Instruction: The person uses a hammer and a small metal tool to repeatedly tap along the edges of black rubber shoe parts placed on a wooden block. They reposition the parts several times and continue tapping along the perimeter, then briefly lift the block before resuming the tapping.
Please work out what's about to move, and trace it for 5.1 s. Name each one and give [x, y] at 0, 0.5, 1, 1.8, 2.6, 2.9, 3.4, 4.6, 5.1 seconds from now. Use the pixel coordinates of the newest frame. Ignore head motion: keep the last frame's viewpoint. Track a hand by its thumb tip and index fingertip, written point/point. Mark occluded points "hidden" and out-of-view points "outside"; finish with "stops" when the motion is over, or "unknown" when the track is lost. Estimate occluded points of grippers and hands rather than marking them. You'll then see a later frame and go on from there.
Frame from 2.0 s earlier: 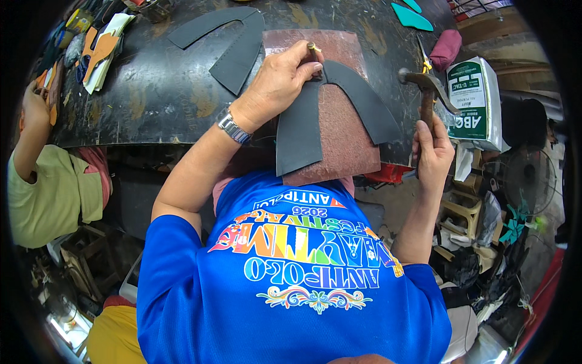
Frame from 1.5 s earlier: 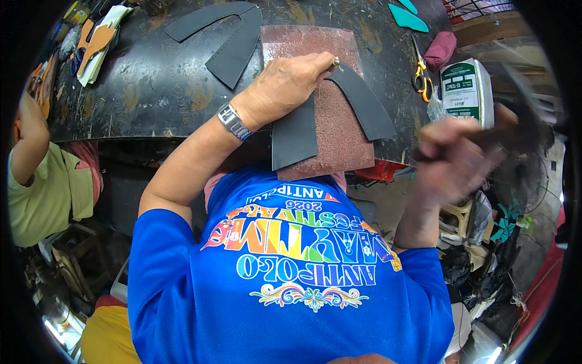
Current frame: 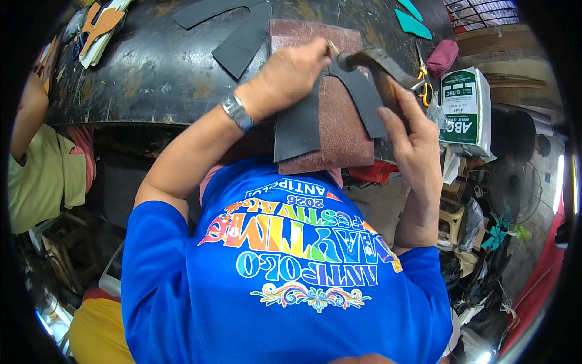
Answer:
claw hammer with wooden handle: [387, 86] [392, 84] [397, 88] [404, 94] [395, 98] [397, 99] [410, 99] [397, 103] [383, 112]
small metal punch: [330, 49] [321, 54] [312, 48] [312, 52] [316, 53] [317, 61] [314, 60] [315, 65] [330, 75]
left hand: [326, 62]/[323, 57] [321, 64]/[323, 57] [315, 56]/[316, 53] [317, 62]/[316, 58] [320, 66]/[315, 62] [317, 71]/[315, 65] [315, 71]/[316, 66] [316, 76]/[314, 70] [322, 87]/[321, 77]
right hand: [380, 109]/[389, 79] [389, 112]/[400, 78] [387, 116]/[396, 83] [390, 128]/[397, 97] [389, 125]/[399, 90] [390, 131]/[395, 104] [399, 128]/[409, 93] [388, 133]/[395, 101] [388, 134]/[398, 99]

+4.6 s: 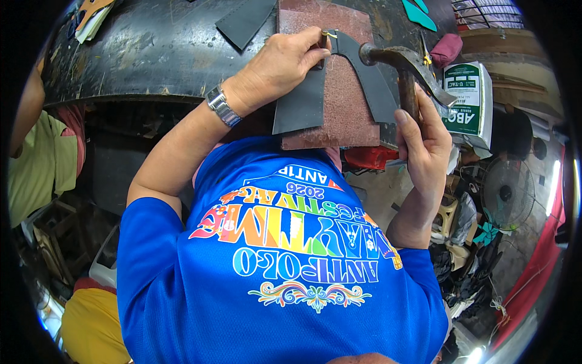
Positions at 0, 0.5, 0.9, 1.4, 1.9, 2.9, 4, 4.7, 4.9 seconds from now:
claw hammer with wooden handle: [406, 84] [393, 91] [403, 92] [400, 91] [388, 95] [508, 156] [394, 109] [414, 88] [409, 76]
small metal punch: [324, 41] [339, 52] [323, 45] [323, 48] [334, 49] [339, 59] [338, 56] [293, 49] [300, 34]
black U-shaped shoe upper: [342, 44] [342, 44] [342, 44] [342, 44] [342, 44] [342, 44] [342, 44] [331, 30] [339, 18]
left hand: [324, 52]/[322, 47] [330, 63]/[329, 54] [323, 56]/[321, 48] [324, 59]/[323, 51] [328, 60]/[325, 53] [333, 73]/[331, 64] [327, 67]/[327, 61] [299, 58]/[300, 54] [303, 39]/[304, 39]
right hand: [397, 113]/[405, 83] [397, 113]/[408, 80] [395, 118]/[404, 88] [391, 117]/[399, 86] [383, 117]/[389, 87] [469, 153]/[481, 100] [392, 130]/[399, 104] [388, 97]/[401, 89] [391, 85]/[401, 80]

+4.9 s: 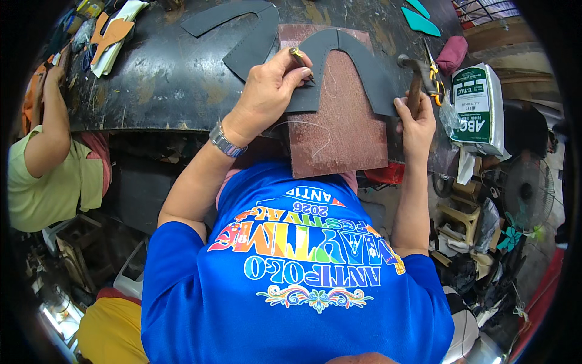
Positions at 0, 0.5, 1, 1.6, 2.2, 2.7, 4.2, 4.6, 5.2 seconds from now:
claw hammer with wooden handle: [415, 91] [384, 109] [383, 107] [380, 85] [384, 96] [389, 87] [520, 162] [405, 99] [513, 170]
small metal punch: [302, 64] [311, 56] [313, 56] [327, 57] [319, 58] [318, 53] [335, 73] [311, 65] [336, 79]
left hand: [305, 69]/[307, 68] [314, 63]/[313, 58] [316, 64]/[315, 59] [325, 69]/[321, 62] [318, 69]/[317, 62] [320, 67]/[316, 62] [321, 88]/[327, 76] [313, 73]/[312, 69] [326, 91]/[327, 80]
right hand: [397, 102]/[407, 96] [376, 120]/[381, 110] [377, 120]/[381, 112] [388, 109]/[389, 82] [379, 118]/[380, 95] [382, 103]/[385, 78] [454, 142]/[461, 95] [394, 132]/[396, 106] [471, 166]/[454, 113]

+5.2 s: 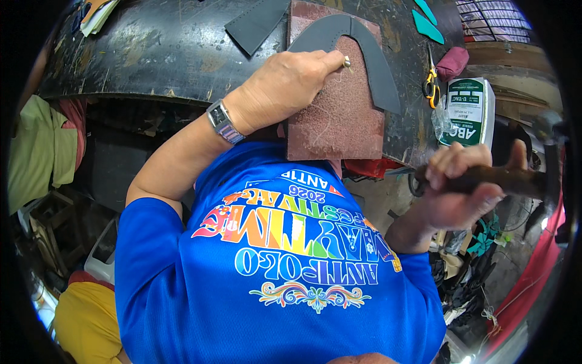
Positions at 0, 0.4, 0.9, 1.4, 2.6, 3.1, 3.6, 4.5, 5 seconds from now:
claw hammer with wooden handle: [514, 180] [407, 103] [502, 164] [396, 111] [462, 124] [509, 195] [422, 112] [390, 83] [390, 83]
small metal punch: [345, 64] [319, 51] [341, 66] [318, 52] [321, 55] [341, 72] [298, 50] [345, 15] [353, 19]
left hand: [332, 74]/[335, 64] [320, 63]/[319, 55] [327, 77]/[332, 67] [317, 63]/[317, 58] [320, 69]/[319, 61] [323, 85]/[331, 72] [303, 52]/[306, 51] [347, 17]/[346, 18] [351, 24]/[352, 19]
right hand: [476, 170]/[466, 119] [394, 131]/[401, 102] [453, 155]/[461, 111] [388, 134]/[392, 105] [439, 146]/[440, 105] [444, 164]/[466, 115] [410, 127]/[420, 115] [384, 96]/[388, 83] [383, 97]/[387, 83]

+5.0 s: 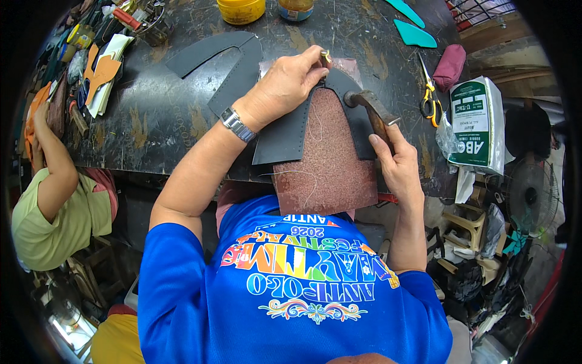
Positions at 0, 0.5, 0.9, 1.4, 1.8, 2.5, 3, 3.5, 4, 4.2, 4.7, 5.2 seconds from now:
claw hammer with wooden handle: [377, 121] [392, 107] [382, 97] [409, 76] [385, 84] [398, 127] stops
small metal punch: [325, 64] [333, 65] [335, 66] [336, 67] [332, 62] [326, 107] [222, 53] [305, 132] [231, 91] [200, 36] [222, 120] [228, 119]
black U-shaped shoe upper: [336, 79] [336, 79] [336, 79] [336, 79] [336, 79] [348, 121] [358, 135] [353, 135] [287, 83] [251, 40] [231, 42] [231, 42]
left hand: [324, 70]/[325, 63] [331, 76]/[327, 67] [331, 77]/[328, 69] [333, 79]/[330, 69] [329, 73]/[329, 64] [328, 115]/[331, 107] [224, 59]/[238, 56] [306, 136]/[312, 130] [229, 90]/[234, 83] [196, 34]/[201, 30] [223, 119]/[225, 113] [228, 120]/[231, 115]
right hand: [373, 138]/[376, 120] [387, 129]/[393, 101] [381, 114]/[386, 86] [406, 104]/[410, 68] [386, 111]/[390, 82] [351, 138]/[346, 120] [366, 158]/[362, 150] [364, 155]/[358, 144] [331, 157]/[330, 125] [292, 132]/[296, 89] [406, 47]/[406, 33] [401, 31]/[403, 30]

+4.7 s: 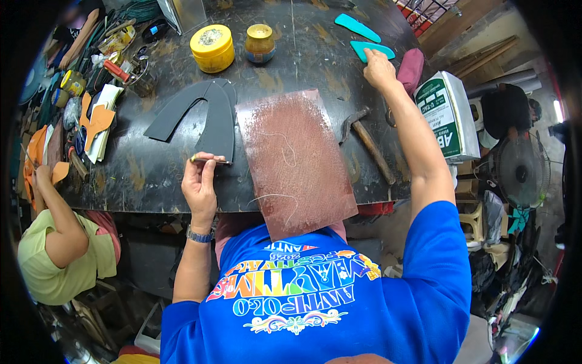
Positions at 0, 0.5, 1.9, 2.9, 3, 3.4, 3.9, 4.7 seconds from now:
claw hammer with wooden handle: [366, 139] [366, 139] [366, 139] [366, 139] [366, 139] [366, 139] [369, 133] [340, 164]
small metal punch: [209, 160] [214, 159] [214, 162] [215, 160] [216, 160] [214, 158] [259, 136] [268, 138]
black and teal tongue-shaped shoe piece: [372, 51] [372, 47] [306, 146] [306, 146] [306, 146] [304, 147] [297, 163] [297, 163]
black and teal tongue-shaped shoe piece: [357, 27] [357, 27] [351, 28] [352, 27] [345, 41] [304, 86] stops
left hand: [209, 159]/[211, 154] [214, 160]/[216, 156] [214, 164]/[215, 158] [216, 163]/[216, 156] [217, 162]/[217, 155] [217, 160]/[218, 153] [261, 139]/[263, 135] [270, 142]/[269, 137]
right hand: [365, 65]/[364, 51] [359, 50]/[361, 48] [365, 37]/[363, 33] [362, 34]/[364, 26] [359, 45]/[360, 34] [306, 137]/[305, 104] [373, 149]/[380, 132] [342, 186]/[342, 160]

